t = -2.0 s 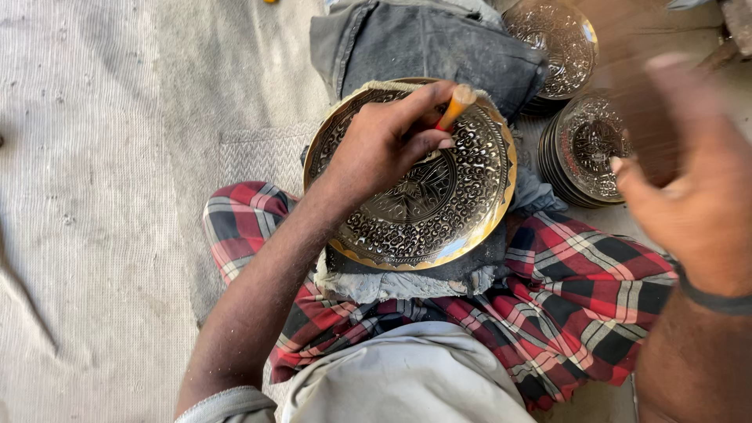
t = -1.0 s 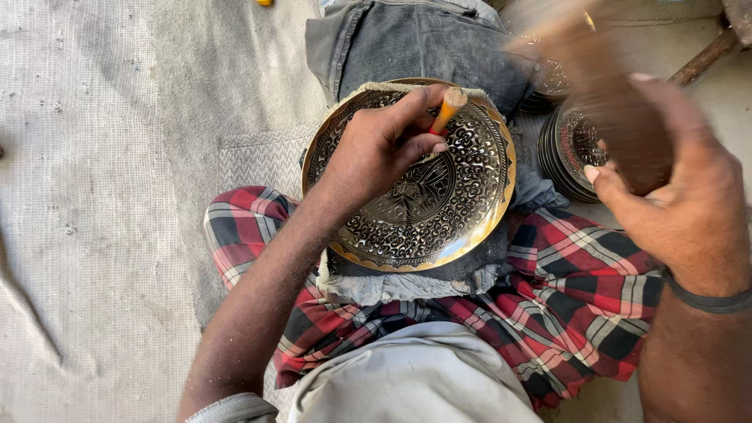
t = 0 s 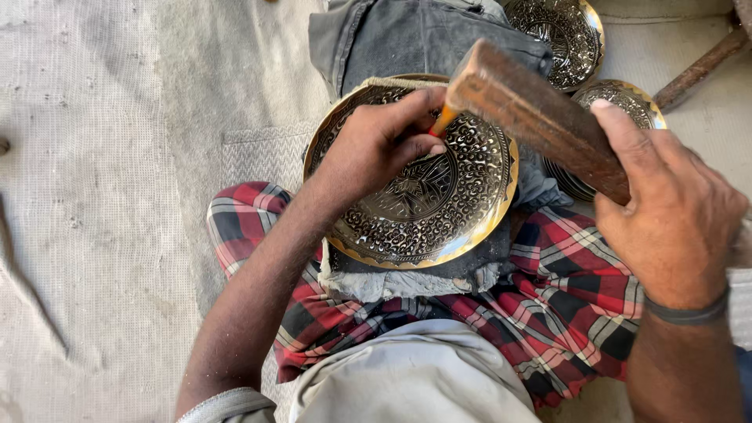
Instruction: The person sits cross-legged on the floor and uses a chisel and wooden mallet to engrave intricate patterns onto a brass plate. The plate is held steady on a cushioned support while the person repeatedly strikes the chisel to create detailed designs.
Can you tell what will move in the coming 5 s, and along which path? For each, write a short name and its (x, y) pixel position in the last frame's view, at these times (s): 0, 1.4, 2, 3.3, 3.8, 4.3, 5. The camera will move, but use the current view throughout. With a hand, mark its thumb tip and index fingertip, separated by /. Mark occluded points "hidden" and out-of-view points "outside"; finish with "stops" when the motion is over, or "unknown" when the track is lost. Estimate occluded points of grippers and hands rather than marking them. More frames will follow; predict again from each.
orange-handled chisel: (441, 123) (296, 81) (423, 161) (461, 143) stops
wooden bar mallet: (570, 139) (515, 352) (515, 352) (618, 154) (619, 155) (620, 155) (596, 168)
large engraved brass plate: (411, 173) (423, 185) (452, 171) stops
left hand: (440, 149)/(450, 94) (312, 86)/(276, 46) (426, 179)/(419, 130) (460, 172)/(467, 114) (460, 168)/(469, 112) stops
right hand: (610, 189)/(608, 114) (505, 201)/(510, 204) (493, 271)/(497, 245) (602, 201)/(645, 140) (605, 212)/(639, 144) (594, 211)/(637, 154) (590, 220)/(622, 160)

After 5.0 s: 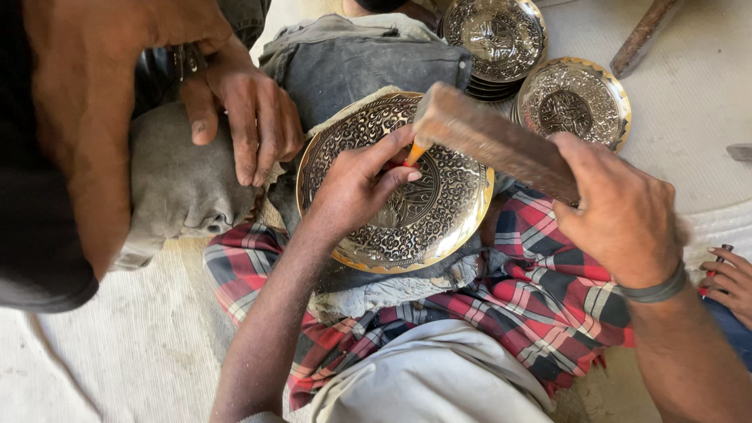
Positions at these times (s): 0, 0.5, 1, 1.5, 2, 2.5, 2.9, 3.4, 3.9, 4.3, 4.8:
orange-handled chisel: (415, 154) (414, 160) (402, 149) (409, 146) (412, 144) (411, 146) (407, 148) (407, 147) (410, 149) (413, 151) (406, 141)
wooden bar mallet: (523, 155) (530, 150) (546, 152) (599, 113) (584, 113) (564, 128) (641, 109) (573, 125) (526, 147) (534, 158) (526, 124)
pale holding rope: (347, 110) (347, 110) (347, 110) (347, 110) (347, 110) (347, 110) (347, 110) (347, 110) (347, 110) (347, 110) (326, 123)
left hand: (418, 178)/(416, 126) (418, 177)/(420, 126) (412, 170)/(409, 121) (415, 171)/(409, 119) (414, 171)/(410, 120) (414, 171)/(410, 120) (414, 173)/(406, 122) (412, 171)/(406, 119) (413, 173)/(408, 122) (413, 171)/(413, 121) (411, 164)/(404, 113)
right hand: (553, 199)/(564, 137) (549, 201)/(573, 140) (539, 210)/(568, 151) (546, 176)/(575, 115) (545, 176)/(561, 143) (545, 184)/(575, 133) (566, 170)/(598, 102) (550, 178)/(572, 131) (550, 177)/(568, 113) (556, 195)/(567, 127) (557, 172)/(570, 104)

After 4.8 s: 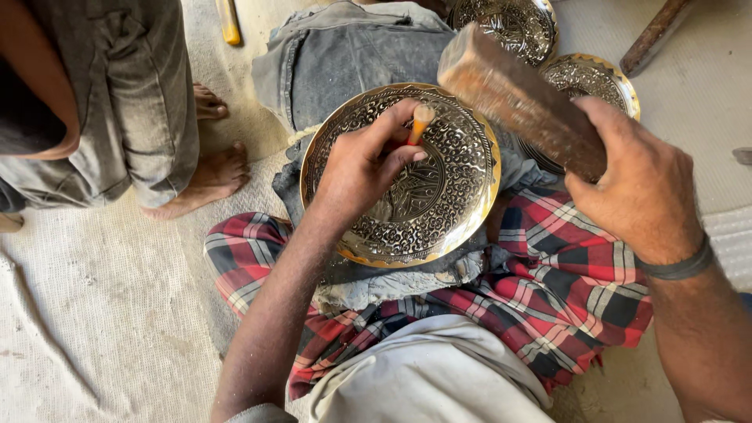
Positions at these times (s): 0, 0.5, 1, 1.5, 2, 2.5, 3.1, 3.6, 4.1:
orange-handled chisel: (416, 133) (247, 82) (295, 107) (344, 66) (361, 50) (364, 58) (370, 135) (425, 137) (435, 134)
wooden bar mallet: (543, 118) (550, 135) (500, 69) (500, 70) (512, 66) (492, 56) (554, 214) (546, 152) (583, 156)
pale holding rope: (334, 110) (320, 118) (310, 125) (366, 89) (413, 91) (409, 100) (377, 106) stops
left hand: (420, 157)/(416, 104) (277, 98)/(243, 55) (281, 137)/(275, 96) (338, 84)/(352, 43) (356, 74)/(355, 27) (367, 76)/(355, 37) (380, 159)/(369, 111) (426, 163)/(437, 109) (433, 160)/(451, 112)
right hand: (569, 172)/(586, 101) (515, 201)/(525, 152) (484, 137)/(473, 95) (490, 135)/(471, 89) (484, 123)/(474, 75) (456, 114)/(468, 68) (528, 251)/(543, 230) (501, 206)/(522, 183) (548, 185)/(583, 143)

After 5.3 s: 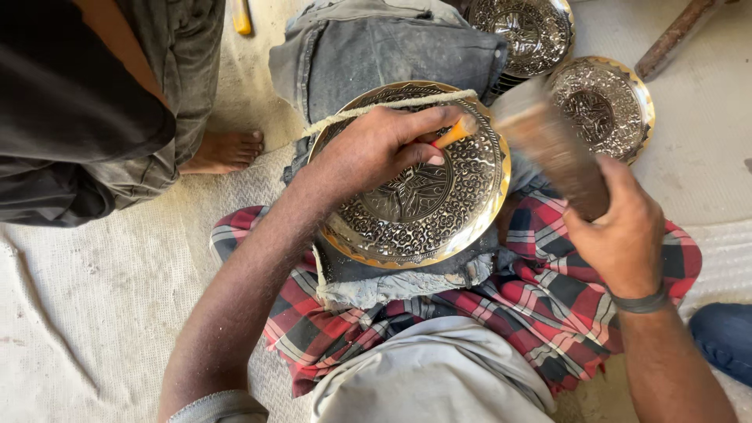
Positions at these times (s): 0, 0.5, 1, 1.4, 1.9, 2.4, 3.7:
wooden bar mallet: (564, 159) (606, 152) (659, 152) (585, 143) (666, 143) (655, 125) (624, 127)
right hand: (563, 201)/(590, 160) (560, 200)/(592, 162) (580, 185)/(611, 145) (571, 188)/(602, 145) (575, 169)/(607, 146) (571, 168)/(599, 141) (564, 187)/(597, 148)

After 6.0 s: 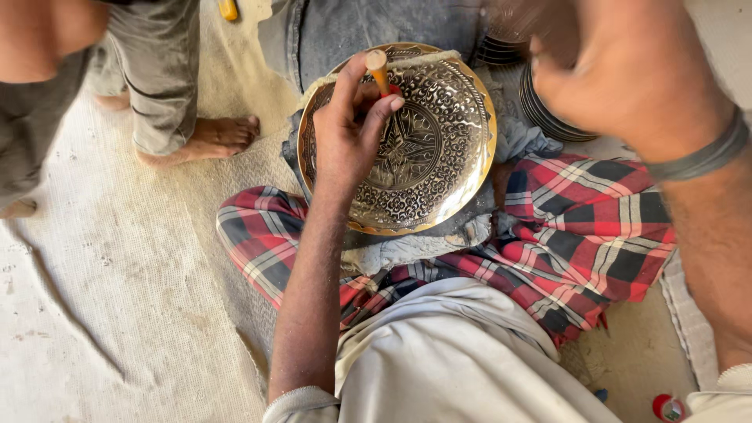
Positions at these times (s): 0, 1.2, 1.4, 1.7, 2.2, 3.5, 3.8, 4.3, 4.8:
orange-handled chisel: (383, 82) (386, 89) (385, 90) (386, 87) (385, 91) (388, 93) (384, 98) stops
wooden bar mallet: (546, 24) (499, 45) (488, 48) (551, 30) (489, 45) (573, 36) (489, 65) (504, 45) (560, 34)
left hand: (395, 103)/(367, 56) (398, 108)/(377, 60) (400, 108)/(381, 66) (397, 108)/(375, 63) (398, 110)/(378, 66) (398, 116)/(376, 74) (396, 117)/(377, 73) (398, 116)/(378, 73) (398, 115)/(375, 68)
right hand: (534, 55)/(535, 2) (563, 92)/(553, 11) (544, 101)/(538, 17) (553, 72)/outside (536, 98)/(533, 24) (566, 96)/(540, 34) (550, 114)/(534, 35) (544, 97)/(536, 22) (572, 102)/(549, 46)

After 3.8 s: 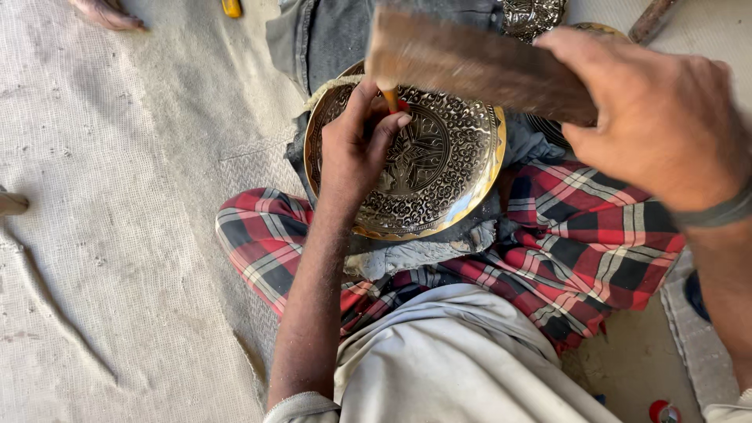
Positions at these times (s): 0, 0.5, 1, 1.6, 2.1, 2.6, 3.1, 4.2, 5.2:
orange-handled chisel: (392, 101) (393, 101) (393, 101) (397, 100) (394, 102) (398, 114) (420, 124) stops
wooden bar mallet: (505, 71) (522, 50) (580, 40) (591, 59) (530, 71) (578, 131) (643, 110) (538, 103) (640, 96)
left hand: (404, 120)/(386, 74) (406, 118)/(386, 75) (406, 118)/(384, 69) (406, 122)/(387, 75) (403, 121)/(388, 69) (409, 138)/(391, 87) (422, 150)/(425, 96) stops
right hand: (567, 123)/(554, 40) (561, 105)/(558, 27) (589, 110)/(570, 52) (571, 99)/(598, 11) (554, 134)/(563, 43) (522, 187)/(555, 157) (543, 179)/(577, 129) (570, 161)/(588, 107) (562, 153)/(601, 93)

